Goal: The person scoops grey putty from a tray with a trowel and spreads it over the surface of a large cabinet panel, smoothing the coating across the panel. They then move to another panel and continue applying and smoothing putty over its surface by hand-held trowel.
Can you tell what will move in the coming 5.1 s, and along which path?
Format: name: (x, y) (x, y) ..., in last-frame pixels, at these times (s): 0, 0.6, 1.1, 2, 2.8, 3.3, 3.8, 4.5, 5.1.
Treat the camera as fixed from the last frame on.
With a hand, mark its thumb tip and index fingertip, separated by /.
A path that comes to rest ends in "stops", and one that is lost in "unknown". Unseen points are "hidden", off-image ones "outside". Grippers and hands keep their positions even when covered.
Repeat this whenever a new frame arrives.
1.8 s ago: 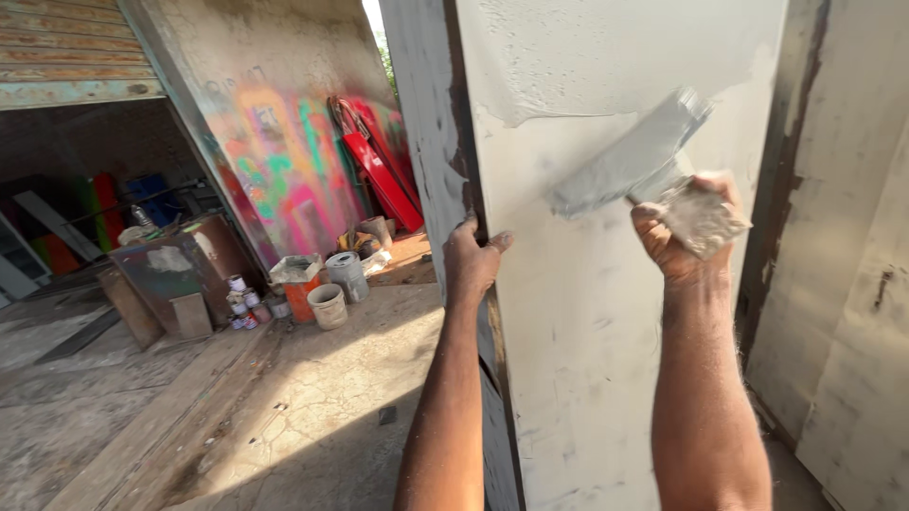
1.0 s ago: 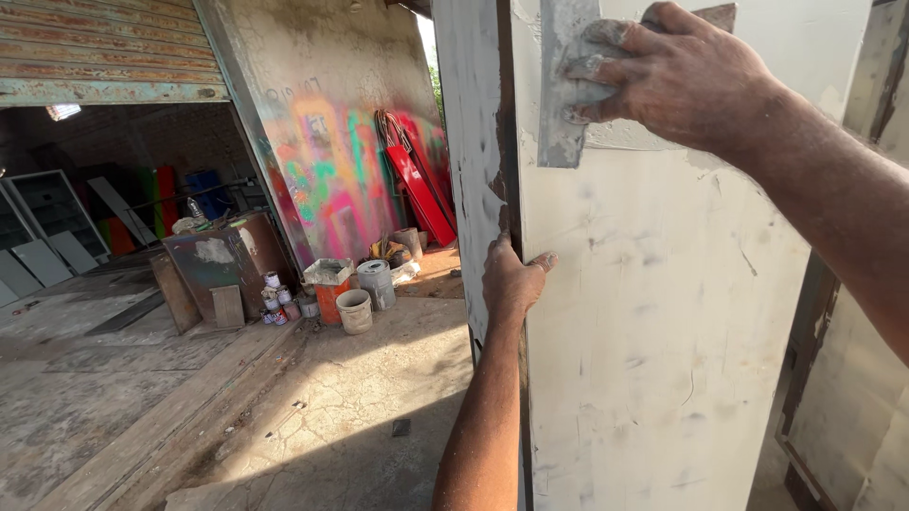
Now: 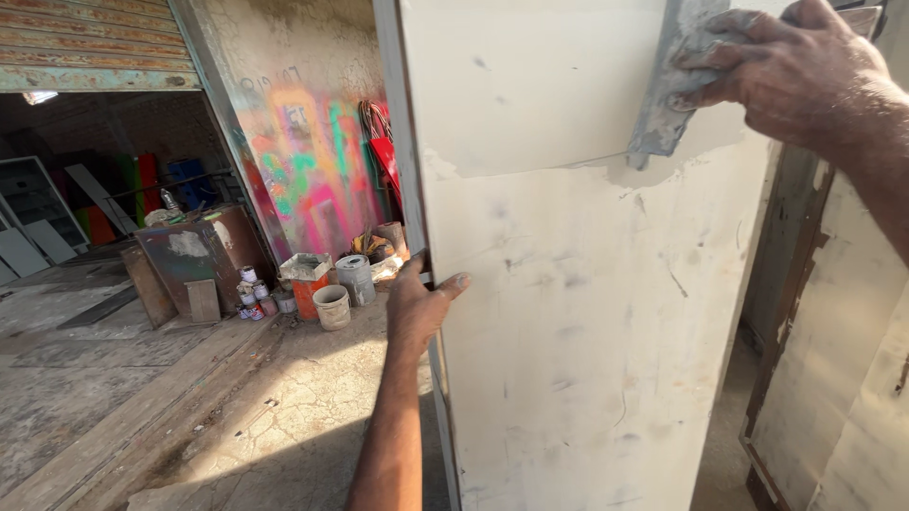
wide metal putty trowel: (679, 74) (763, 201) (657, 268) (742, 142) (526, 188) (392, 165) (649, 303) (482, 156) (471, 162)
left hand: (467, 279)/(435, 257) (454, 282)/(430, 266) (461, 299)/(444, 271) (454, 322)/(439, 305) (477, 322)/(462, 306) (486, 327)/(469, 313) (485, 306)/(467, 288) (496, 301)/(468, 278) (485, 306)/(462, 283)
right hand: (748, 95)/(697, 98) (806, 256)/(745, 226) (655, 320)/(636, 271) (715, 168)/(722, 153) (463, 191)/(511, 171) (394, 221)/(426, 177) (630, 333)/(650, 296) (538, 208)/(505, 206) (528, 216)/(495, 212)

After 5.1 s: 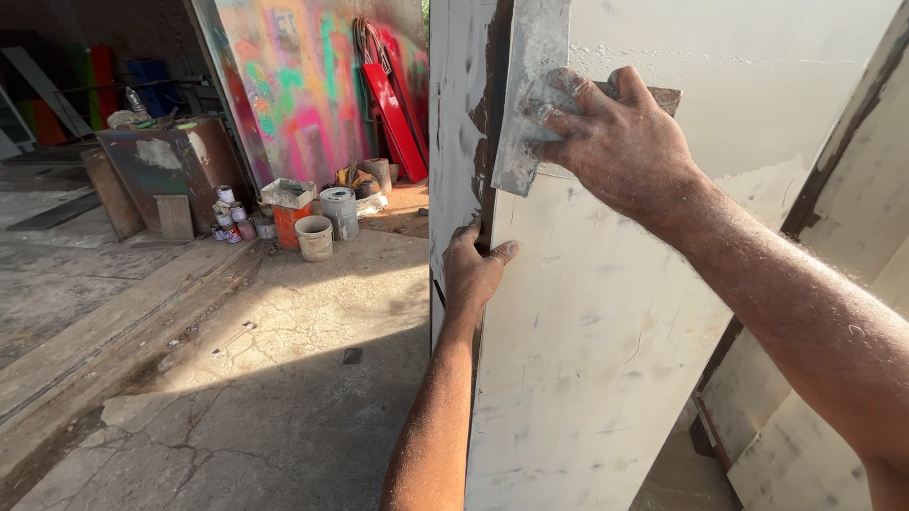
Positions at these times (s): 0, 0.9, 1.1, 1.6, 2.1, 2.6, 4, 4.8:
wide metal putty trowel: (534, 91) (776, 114) (829, 129) (703, 284) (708, 222) (768, 223) (520, 217) (687, 315)
left hand: (514, 245)/(491, 220) (491, 247)/(473, 229) (484, 249)/(467, 230) (492, 260)/(471, 242) (484, 305)/(466, 281) (474, 302)/(460, 281) (489, 327)/(473, 305) (498, 303)/(468, 268)
right hand: (584, 156)/(547, 149) (815, 176)/(764, 164) (870, 202)/(819, 180) (704, 339)/(692, 303) (666, 290)/(671, 239) (730, 260)/(730, 245) (457, 215)/(503, 201) (652, 343)/(662, 313)

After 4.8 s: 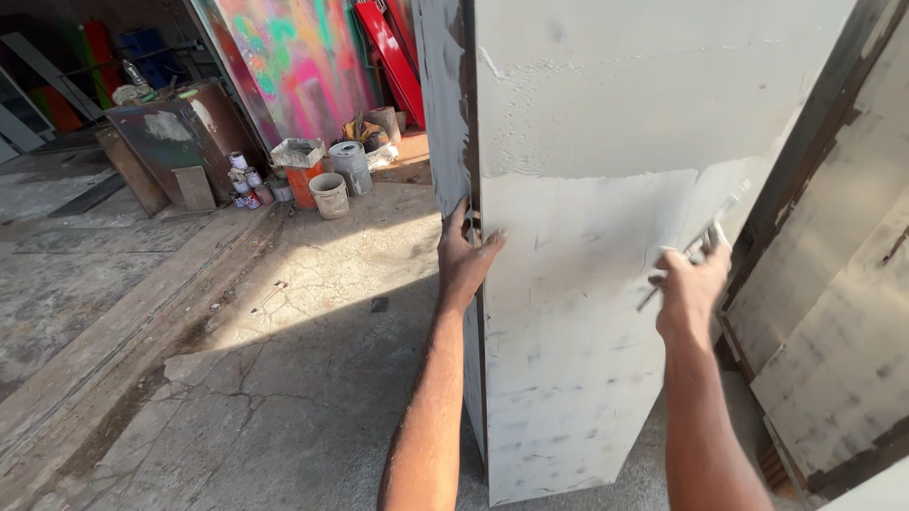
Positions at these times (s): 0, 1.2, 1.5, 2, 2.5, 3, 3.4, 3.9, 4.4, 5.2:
wide metal putty trowel: (706, 231) (553, 100) (651, 104) (841, 88) (723, 227) (662, 288) (704, 207) (735, 184) (594, 206) (583, 298)
left hand: (502, 236)/(470, 203) (508, 223)/(480, 203) (505, 231)/(477, 211) (492, 240)/(466, 218) (490, 238)/(467, 217) (490, 292)/(475, 275) (490, 293)/(476, 276) (493, 294)/(477, 278) (483, 320)/(471, 281) (483, 329)/(473, 296)
right hand: (668, 263)/(680, 232) (597, 169)/(561, 153) (687, 168)/(651, 160) (881, 147)/(827, 143) (726, 283)/(704, 254) (647, 330)/(644, 287) (695, 232)/(701, 206) (699, 210)/(716, 198) (551, 236)/(581, 223) (603, 341)/(582, 300)

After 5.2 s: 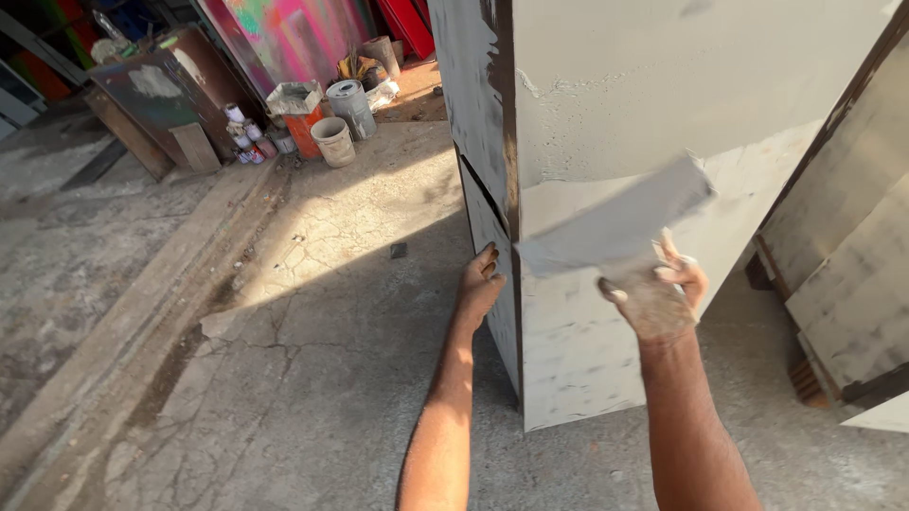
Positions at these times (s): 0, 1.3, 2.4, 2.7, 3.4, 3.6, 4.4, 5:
wide metal putty trowel: (625, 224) (542, 109) (839, 60) (874, 68) (700, 197) (685, 257) (763, 170) (646, 205)
left hand: (510, 266)/(498, 233) (545, 204)/(516, 189) (531, 224)/(511, 208) (524, 229)/(508, 216) (517, 257)/(504, 243) (513, 262)/(501, 250) (511, 265)/(498, 251) (504, 299)/(500, 257)
right hand: (649, 269)/(624, 227) (588, 180)/(557, 160) (872, 130)/(817, 120) outside/(851, 130) (671, 242)/(664, 209) (673, 294)/(665, 256) (730, 203)/(756, 176) (609, 235)/(631, 215)

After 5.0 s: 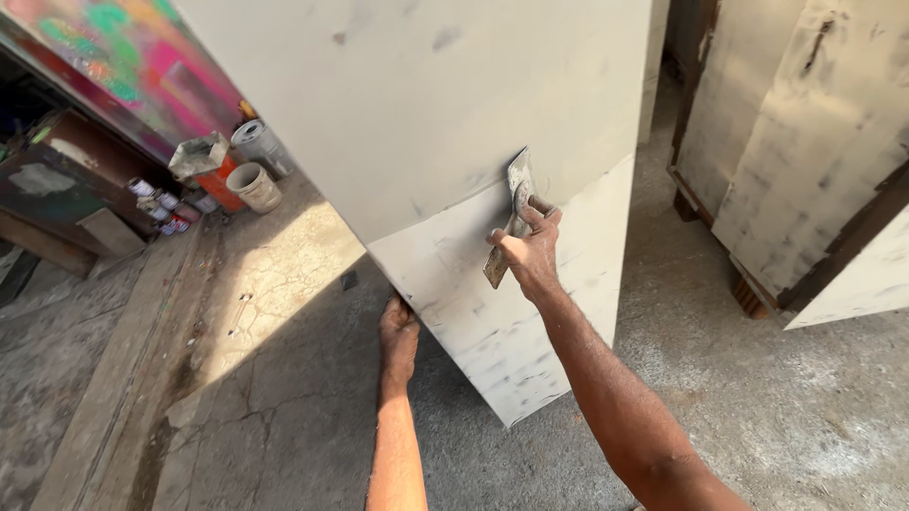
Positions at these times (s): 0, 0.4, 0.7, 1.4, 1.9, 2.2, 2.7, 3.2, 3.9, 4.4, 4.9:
wide metal putty trowel: (520, 194) (447, 235) (418, 260) (541, 276) (431, 226) (426, 223) (477, 203) (596, 152) (673, 174) (576, 215) (625, 125)
left hand: (419, 323)/(406, 280) (425, 319)/(420, 282) (422, 328)/(417, 298) (425, 330)/(397, 299) (454, 285)/(428, 270) (456, 286)/(427, 269) (453, 293)/(425, 276) (445, 310)/(419, 290) (437, 319)/(422, 308) stops
right hand: (492, 235)/(513, 206) (403, 274)/(430, 244) (361, 289)/(399, 256) (535, 307)/(540, 275) (477, 274)/(449, 261) (473, 268)/(445, 255) (518, 245)/(493, 237) (635, 192)/(601, 187) (682, 202)/(658, 190) (565, 262)/(554, 217) (596, 171)/(619, 139)

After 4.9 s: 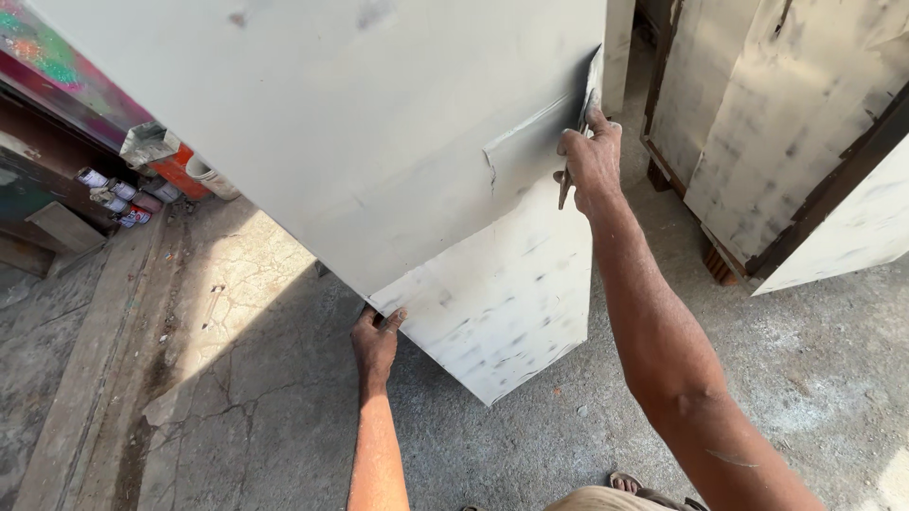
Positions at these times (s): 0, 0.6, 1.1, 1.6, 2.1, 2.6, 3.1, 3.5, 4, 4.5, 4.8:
wide metal putty trowel: (589, 99) (542, 217) (591, 169) (508, 228) (417, 285) (373, 332) (598, 211) (591, 155) (465, 247) (380, 304) (428, 328)
left hand: (404, 310)/(391, 297) (396, 303)/(376, 286) (283, 261)/(300, 236) (272, 256)/(299, 238) (266, 264)/(307, 241) (279, 268)/(317, 242) (275, 262)/(317, 235) (277, 257)/(310, 241) (272, 254)/(298, 239) (279, 254)/(294, 236) (278, 263)/(314, 238)
right hand: (560, 150)/(584, 114) (531, 248)/(537, 219) (572, 199)/(584, 172) (477, 250)/(506, 218) (372, 306)/(403, 282) (342, 361)/(373, 318) (566, 231)/(592, 209) (566, 193)/(577, 162) (452, 283)/(465, 251) (365, 345)/(380, 308) (421, 354)/(437, 320)

